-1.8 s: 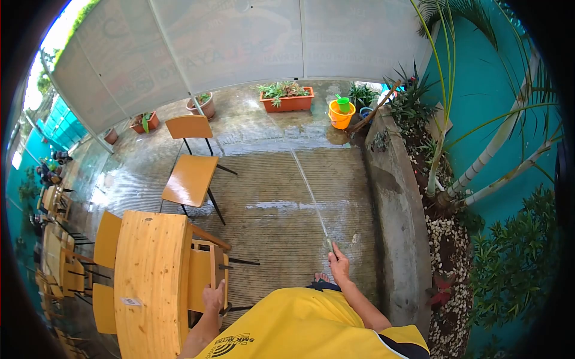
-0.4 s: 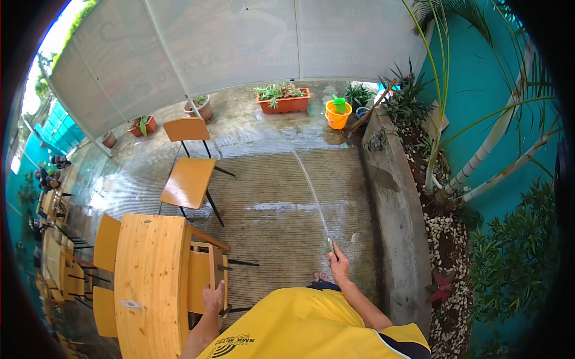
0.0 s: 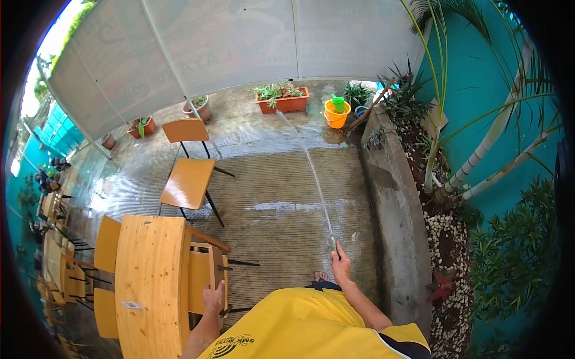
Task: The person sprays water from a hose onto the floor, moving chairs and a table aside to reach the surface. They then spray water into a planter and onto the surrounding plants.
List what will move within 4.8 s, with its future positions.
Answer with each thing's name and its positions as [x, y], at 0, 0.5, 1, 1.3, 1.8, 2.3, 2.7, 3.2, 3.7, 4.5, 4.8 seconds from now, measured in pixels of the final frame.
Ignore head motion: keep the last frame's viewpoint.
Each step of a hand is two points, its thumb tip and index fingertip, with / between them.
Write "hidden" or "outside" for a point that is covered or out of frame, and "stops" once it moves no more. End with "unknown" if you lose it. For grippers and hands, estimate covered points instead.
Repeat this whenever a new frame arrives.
green garden hose: [334, 243] [340, 243] [342, 243] [345, 244] [348, 245] [351, 246] [353, 247] [355, 247] [354, 248] [337, 256] [358, 256]
right hand: [333, 252]/[338, 241] [338, 251]/[344, 240] [339, 251]/[347, 241] [342, 252]/[349, 242] [345, 252]/[354, 242] [348, 252]/[356, 244] [350, 253]/[358, 244] [350, 253]/[358, 245] [350, 254]/[357, 247] [337, 260]/[340, 251] [354, 261]/[361, 254]

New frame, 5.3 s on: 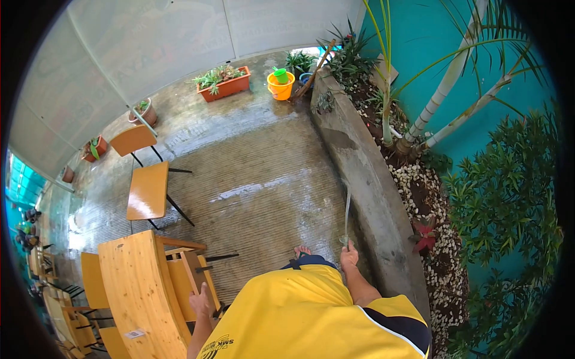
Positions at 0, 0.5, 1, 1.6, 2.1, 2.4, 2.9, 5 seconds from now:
green garden hose: [346, 242] [322, 229] [303, 209] [311, 225] [311, 219] [320, 211] [327, 218] [349, 330]
left hand: [204, 285]/[197, 289] [205, 285]/[195, 291] [219, 228]/[209, 225] [292, 193]/[294, 192] [288, 188]/[291, 189] [313, 208]/[318, 215] [331, 215]/[333, 227] [400, 243]/[404, 252]
right hand: [343, 247]/[349, 239] [321, 234]/[321, 224] [306, 213]/[304, 202] [312, 232]/[311, 220] [314, 226]/[313, 214] [319, 212]/[324, 200] [328, 183]/[325, 189] [349, 328]/[339, 322]

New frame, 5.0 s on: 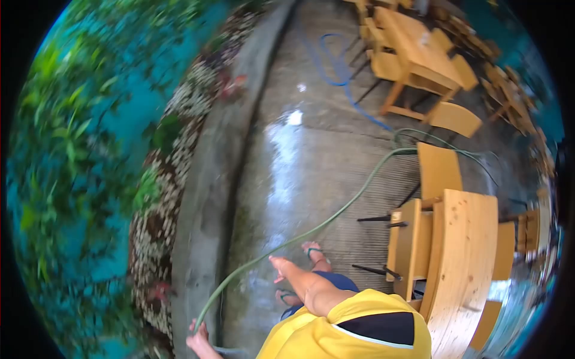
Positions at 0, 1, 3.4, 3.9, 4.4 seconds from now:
green garden hose: [270, 253] [245, 333] hidden hidden [246, 308]
left hand: [186, 334]/[185, 328] outside unknown
right hand: [268, 256]/[276, 261] [224, 287]/[225, 290] unknown

